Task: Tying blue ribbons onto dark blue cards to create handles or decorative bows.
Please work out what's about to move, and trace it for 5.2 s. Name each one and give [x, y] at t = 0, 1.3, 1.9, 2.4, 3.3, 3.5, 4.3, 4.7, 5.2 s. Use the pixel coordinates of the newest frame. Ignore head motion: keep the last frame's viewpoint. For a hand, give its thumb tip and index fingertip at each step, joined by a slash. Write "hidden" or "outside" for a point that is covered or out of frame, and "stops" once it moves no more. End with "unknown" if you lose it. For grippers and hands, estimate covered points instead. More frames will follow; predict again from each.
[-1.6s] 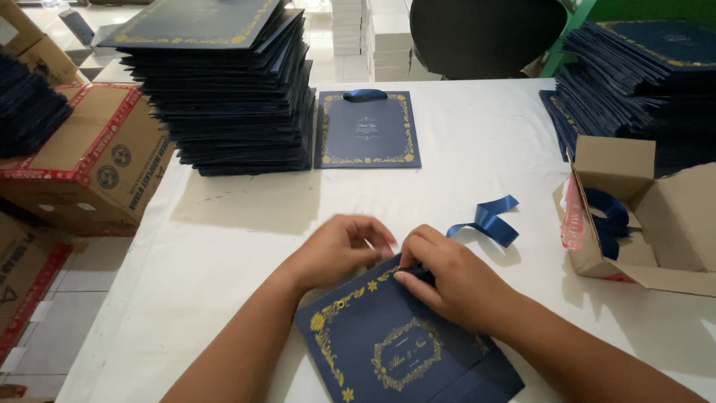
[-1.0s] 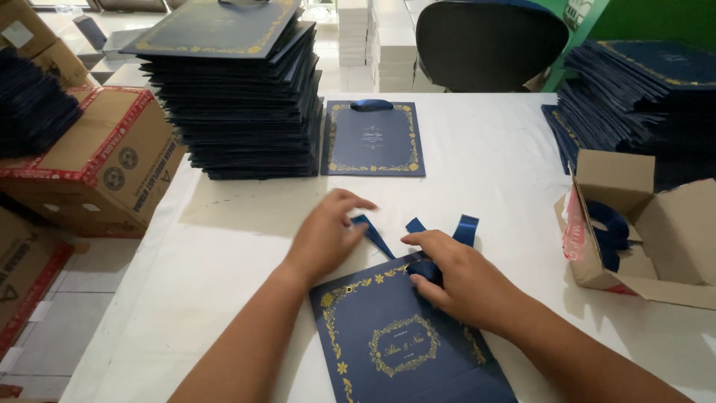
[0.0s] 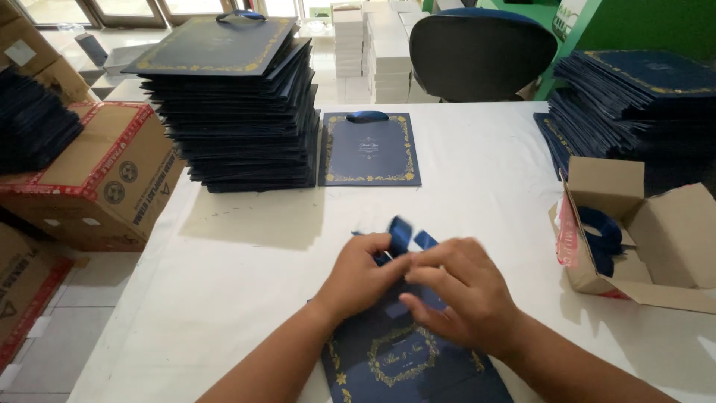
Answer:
blue satin ribbon: [401, 240] [390, 267] [411, 257] [417, 263] stops
left hand: [416, 256]/[409, 270] [416, 268]/[444, 239] [419, 256]/[410, 263] [410, 251]/[404, 254] [407, 254]/[411, 243] [410, 256]/[413, 247] [406, 262]/[412, 253] [405, 264]/[411, 260] [404, 265]/[414, 262]
right hand: [400, 294]/[412, 277] [422, 280]/[425, 228] [430, 253]/[421, 230] [418, 262]/[418, 248] [423, 249]/[416, 249] [421, 254]/[416, 252] [421, 258]/[412, 253] [421, 264]/[417, 269] [420, 254]/[417, 265]

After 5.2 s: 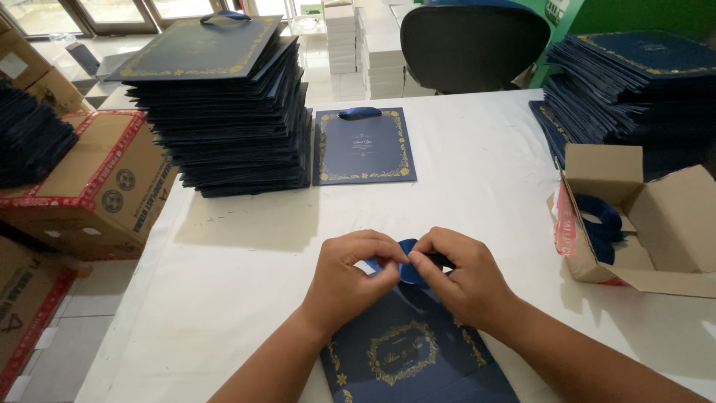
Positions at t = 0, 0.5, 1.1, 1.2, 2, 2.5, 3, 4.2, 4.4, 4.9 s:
dark blue paper bag with gold wreath print: [403, 351] [403, 351] [403, 351] [403, 351] [438, 338] [443, 333] [445, 335] [439, 346] [440, 347] [435, 354]
blue satin ribbon: [409, 264] [409, 264] [407, 259] [405, 258] [428, 238] [433, 233] [442, 233] [413, 271] [417, 270] [402, 268]
left hand: [398, 262]/[407, 259] [400, 254]/[403, 253] [400, 258]/[401, 258] [369, 265]/[364, 264] [382, 278]/[372, 282] [392, 273]/[380, 282] [381, 271]/[389, 278] [371, 260]/[341, 282] [367, 263]/[343, 279] [358, 261]/[346, 277]
right hand: [413, 250]/[411, 262] [413, 251]/[411, 255] [413, 253]/[409, 251] [415, 253]/[410, 250] [399, 286]/[401, 288] [397, 286]/[406, 292] [393, 288]/[403, 288] [433, 248]/[432, 253] [444, 249]/[459, 249] [431, 247]/[433, 264]

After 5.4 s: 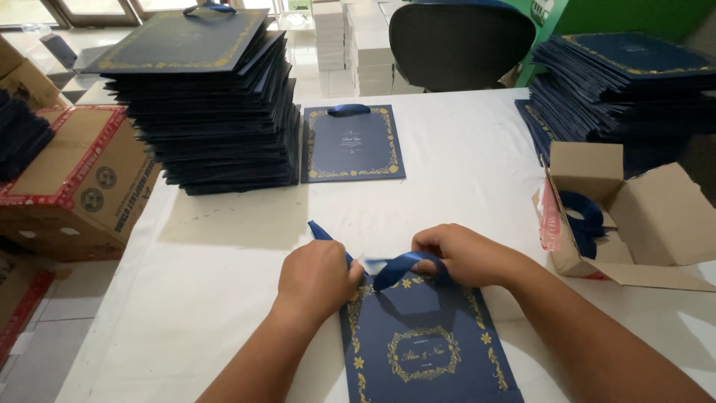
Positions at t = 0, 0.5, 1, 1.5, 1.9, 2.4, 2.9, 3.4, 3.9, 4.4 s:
dark blue paper bag with gold wreath print: [423, 354] [413, 361] [417, 366] [419, 361] [417, 367] stops
blue satin ribbon: [401, 266] [405, 301] [400, 297] [402, 293] [400, 290] [397, 268] [392, 248] [388, 242] stops
left hand: [354, 263]/[334, 282] [365, 250]/[354, 261] [366, 237]/[348, 261] [370, 256]/[360, 268] [361, 236]/[349, 251] [376, 216]/[360, 206] [379, 204]/[379, 197] [378, 214]/[382, 210] [381, 209]/[381, 207] [377, 210]/[378, 205]
right hand: [414, 269]/[423, 269] [416, 247]/[420, 249] [421, 218]/[430, 240] [421, 253]/[428, 256] [425, 224]/[430, 242] [405, 221]/[406, 211] [391, 218]/[389, 208] [382, 215]/[387, 219] [378, 211]/[381, 208] [382, 213]/[379, 217]

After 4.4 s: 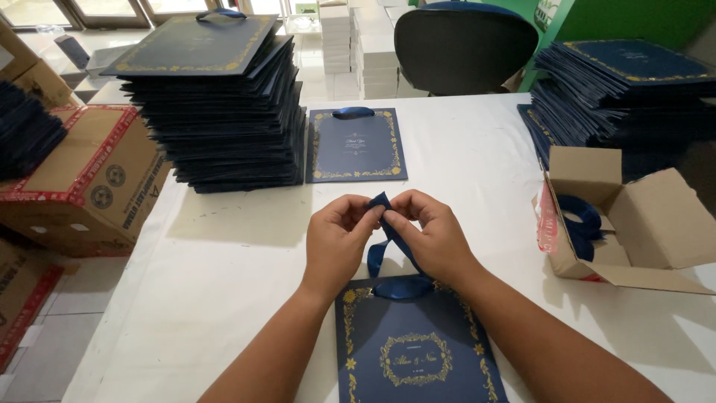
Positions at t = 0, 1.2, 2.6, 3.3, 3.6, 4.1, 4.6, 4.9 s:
dark blue paper bag with gold wreath print: [416, 358] [416, 358] [416, 358] [416, 358] [416, 358] [416, 358] [400, 344] [401, 313]
blue satin ribbon: [389, 237] [391, 240] [400, 248] [387, 241] [386, 239] [376, 233] [368, 227] [368, 218]
left hand: [381, 209]/[382, 204] [378, 205]/[379, 208] [387, 217]/[395, 207] [363, 195]/[375, 190] [356, 193]/[368, 186] [354, 191]/[364, 185] [343, 186]/[351, 185] [349, 188]/[354, 185]
right hand: [386, 212]/[383, 216] [382, 223]/[383, 219] [383, 223]/[384, 225] [373, 231]/[376, 232] [372, 232]/[375, 231] [375, 228]/[373, 234] [385, 237]/[371, 248] [396, 224]/[380, 235]

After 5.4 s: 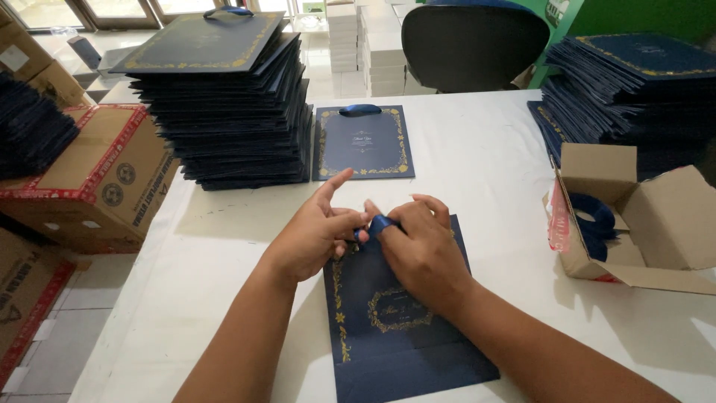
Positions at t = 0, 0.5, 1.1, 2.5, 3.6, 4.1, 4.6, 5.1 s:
left hand: [367, 220]/[351, 175] [356, 247]/[362, 192] [379, 224]/[356, 151] [381, 220]/[365, 158] [386, 206]/[384, 184] [385, 207]/[389, 203] [388, 215]/[391, 209] [378, 203]/[383, 207]
right hand: [381, 230]/[376, 230] [370, 240]/[375, 242] [391, 227]/[390, 226] [393, 220]/[397, 232] [400, 217]/[393, 211] [398, 221]/[393, 214] [396, 219]/[396, 209] [395, 213]/[391, 212]

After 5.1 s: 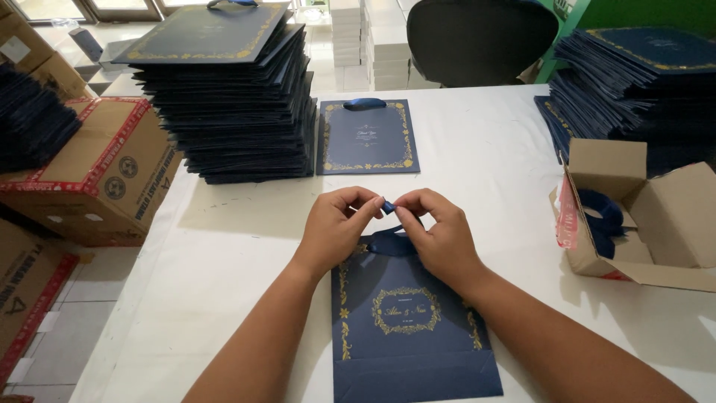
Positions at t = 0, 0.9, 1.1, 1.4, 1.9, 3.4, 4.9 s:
blue satin ribbon: [390, 224] [394, 225] [395, 225] [394, 223] [401, 225] [403, 231] [404, 233]
left hand: [383, 198]/[387, 203] [385, 202]/[388, 205] [388, 204]/[391, 208] [386, 203]/[388, 206] [405, 227]/[402, 184] [398, 223]/[402, 220] [402, 228]/[403, 226]
right hand: [399, 208]/[395, 207] [402, 209]/[397, 223] [404, 212]/[399, 222] [398, 210]/[393, 219] [401, 205]/[403, 203] [403, 208]/[404, 203] [410, 203]/[411, 208]

